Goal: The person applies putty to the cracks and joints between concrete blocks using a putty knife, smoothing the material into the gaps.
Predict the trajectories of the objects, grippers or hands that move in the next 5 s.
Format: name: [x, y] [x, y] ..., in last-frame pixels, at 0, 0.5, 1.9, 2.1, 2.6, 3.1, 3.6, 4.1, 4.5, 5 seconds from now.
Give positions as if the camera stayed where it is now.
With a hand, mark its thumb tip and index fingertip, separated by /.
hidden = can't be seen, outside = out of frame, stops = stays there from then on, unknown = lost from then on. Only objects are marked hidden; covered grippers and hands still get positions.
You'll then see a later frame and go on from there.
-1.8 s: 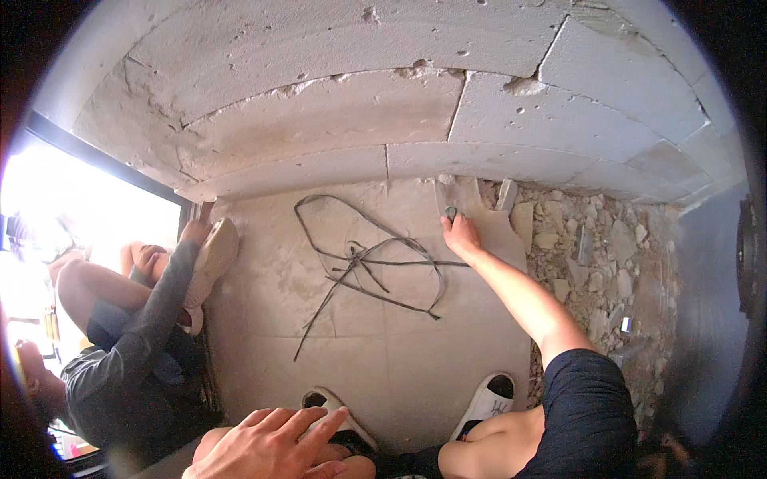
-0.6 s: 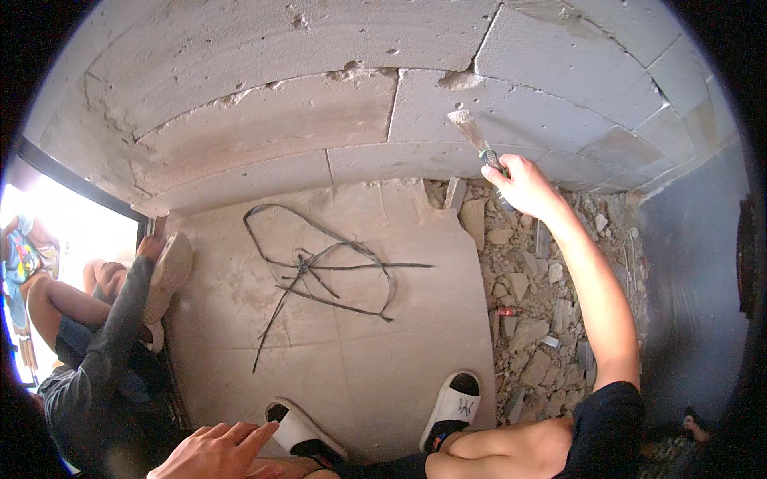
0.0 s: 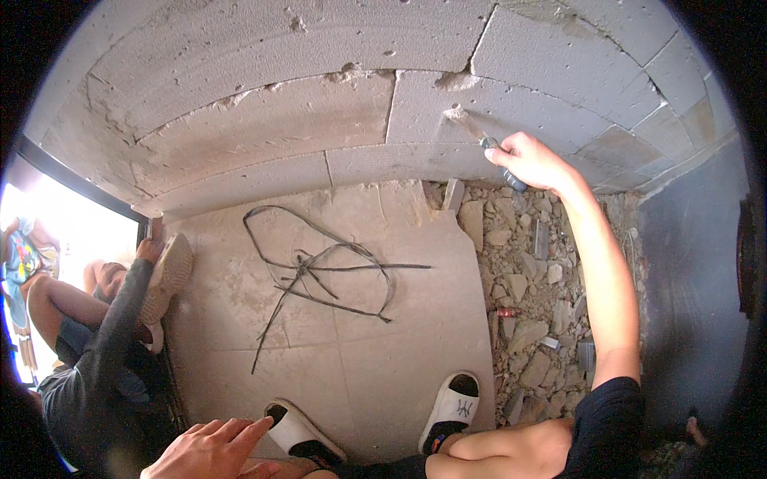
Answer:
putty knife with black and green handle: [488, 144] [481, 128] [479, 172] [475, 169] [476, 148] [482, 132] [483, 135] [478, 144] [477, 135] [482, 119]
right hand: [489, 155]/[511, 169] [475, 127]/[501, 143] [476, 179]/[495, 198] [469, 176]/[489, 194] [474, 147]/[492, 168] [485, 122]/[495, 138] [488, 128]/[501, 145] [479, 144]/[489, 160] [478, 127]/[482, 139] [486, 106]/[488, 120]

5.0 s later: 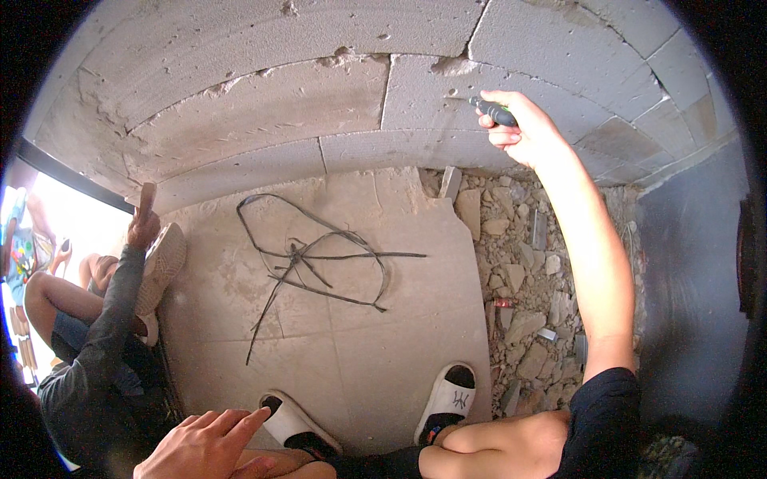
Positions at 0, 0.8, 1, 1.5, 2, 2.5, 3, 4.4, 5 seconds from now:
putty knife with black and green handle: [479, 104] [505, 78] [508, 73] [488, 110] [475, 119] [513, 106] [525, 124] [524, 111] [467, 212]
left hand: [267, 461]/[260, 412] [272, 464]/[263, 410] [266, 462]/[262, 412] [268, 459]/[263, 409] [279, 452]/[272, 398] [273, 436]/[270, 387] [284, 413]/[282, 368] [310, 367]/[310, 329] [310, 379]/[311, 339]
right hand: [484, 91]/[485, 106] [515, 71]/[519, 88] [517, 64]/[510, 81] [488, 117]/[489, 129] [467, 129]/[475, 138] [526, 104]/[524, 121] [531, 136]/[524, 142] [540, 120]/[523, 129] [466, 218]/[474, 229]

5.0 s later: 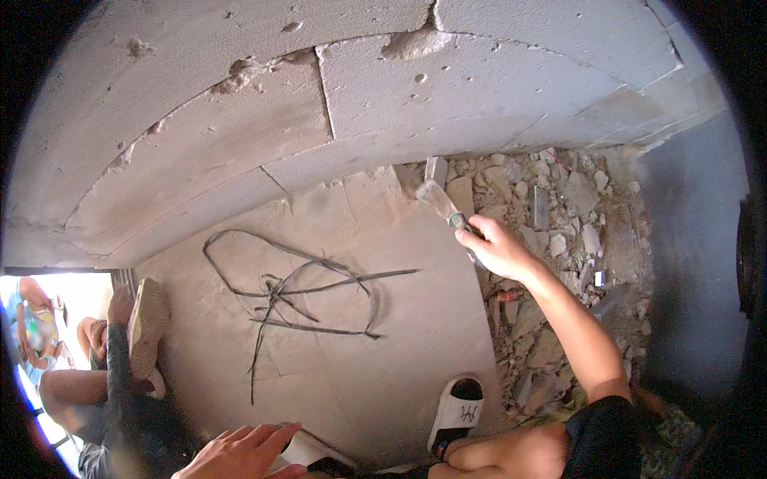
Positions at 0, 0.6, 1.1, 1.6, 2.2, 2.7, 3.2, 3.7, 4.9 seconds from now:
putty knife with black and green handle: [458, 222] [427, 247] [412, 282] [397, 274] [397, 273] [381, 252] [366, 223] [363, 216] [369, 259]
left hand: [299, 474]/[293, 428] outside/[303, 453] [241, 335]/[241, 324] [233, 364]/[233, 360] [254, 386]/[252, 379] [250, 381]/[243, 374] [247, 378]/[241, 371] [246, 380]/[242, 373] [249, 384]/[244, 377]
right hand: [458, 231]/[468, 240] [425, 261]/[437, 253] [413, 294]/[427, 281] [399, 287]/[414, 276] [397, 283]/[413, 282] [378, 261]/[395, 266] [364, 234]/[378, 238] [360, 225]/[375, 234] [364, 269]/[384, 276]

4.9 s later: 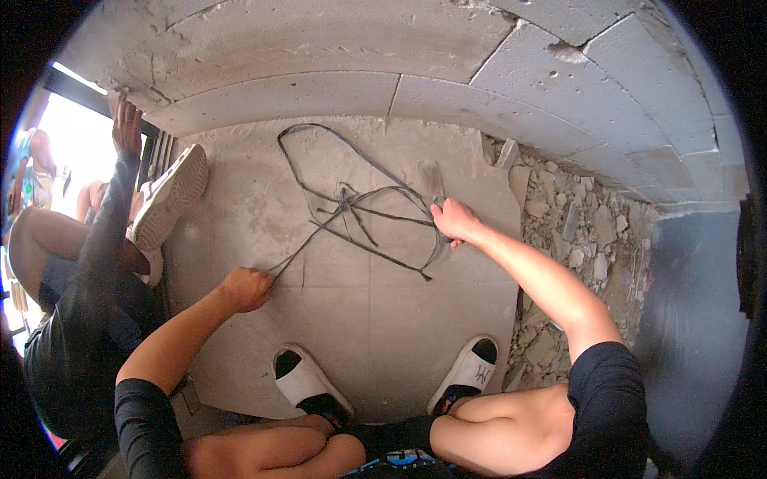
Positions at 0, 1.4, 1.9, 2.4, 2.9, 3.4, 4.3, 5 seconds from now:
putty knife with black and green handle: [439, 201] [406, 190] [391, 168] [388, 168] [390, 177] [397, 151] [383, 183] [382, 170]
knotted black strap: [346, 202] [339, 209] [334, 205] stops
right hand: [433, 207]/[445, 221] [400, 197]/[415, 214] [384, 173]/[398, 188] [380, 171]/[391, 188] [383, 183]/[394, 202] [388, 158]/[400, 177] [379, 187]/[393, 204] [379, 176]/[392, 192]

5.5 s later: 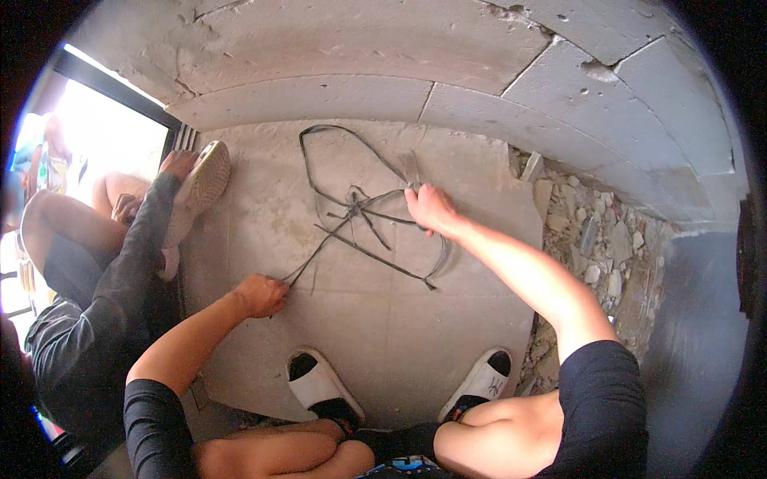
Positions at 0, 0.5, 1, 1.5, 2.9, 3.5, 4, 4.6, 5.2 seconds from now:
putty knife with black and green handle: [413, 186] [439, 177] [420, 160] [426, 185] [410, 162] [428, 173] [462, 201] [461, 170] [463, 167]
right hand: [408, 190]/[420, 212] [433, 184]/[445, 193] [412, 165]/[417, 183] [418, 190]/[427, 202] [400, 163]/[408, 182] [418, 176]/[425, 190] [455, 206]/[460, 225] [454, 169]/[460, 186] [457, 169]/[463, 185]

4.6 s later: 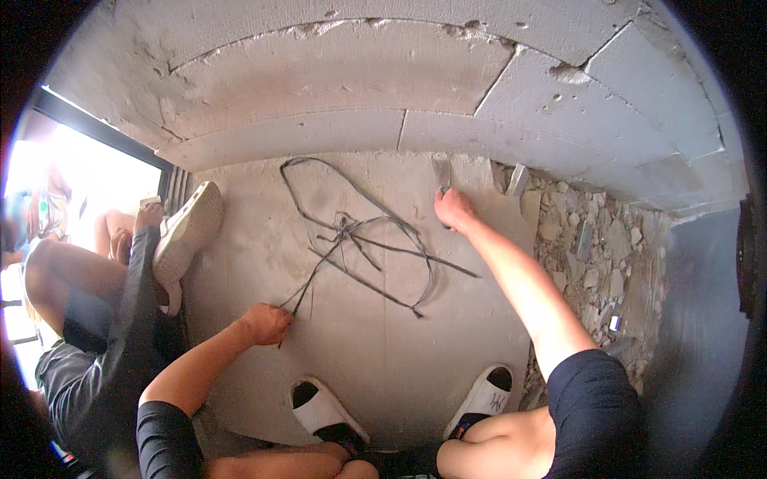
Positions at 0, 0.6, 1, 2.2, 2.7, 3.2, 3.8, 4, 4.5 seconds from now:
putty knife with black and green handle: [445, 190] [447, 187] [443, 207] [427, 187] [436, 189] [460, 189] [593, 160] [597, 137] [592, 129]
right hand: [437, 190]/[446, 206] [441, 190]/[448, 204] [437, 212]/[445, 225] [422, 193]/[427, 211] [430, 192]/[438, 205] [453, 194]/[464, 206] [590, 165]/[598, 188] [593, 143]/[605, 169] [588, 135]/[603, 163]

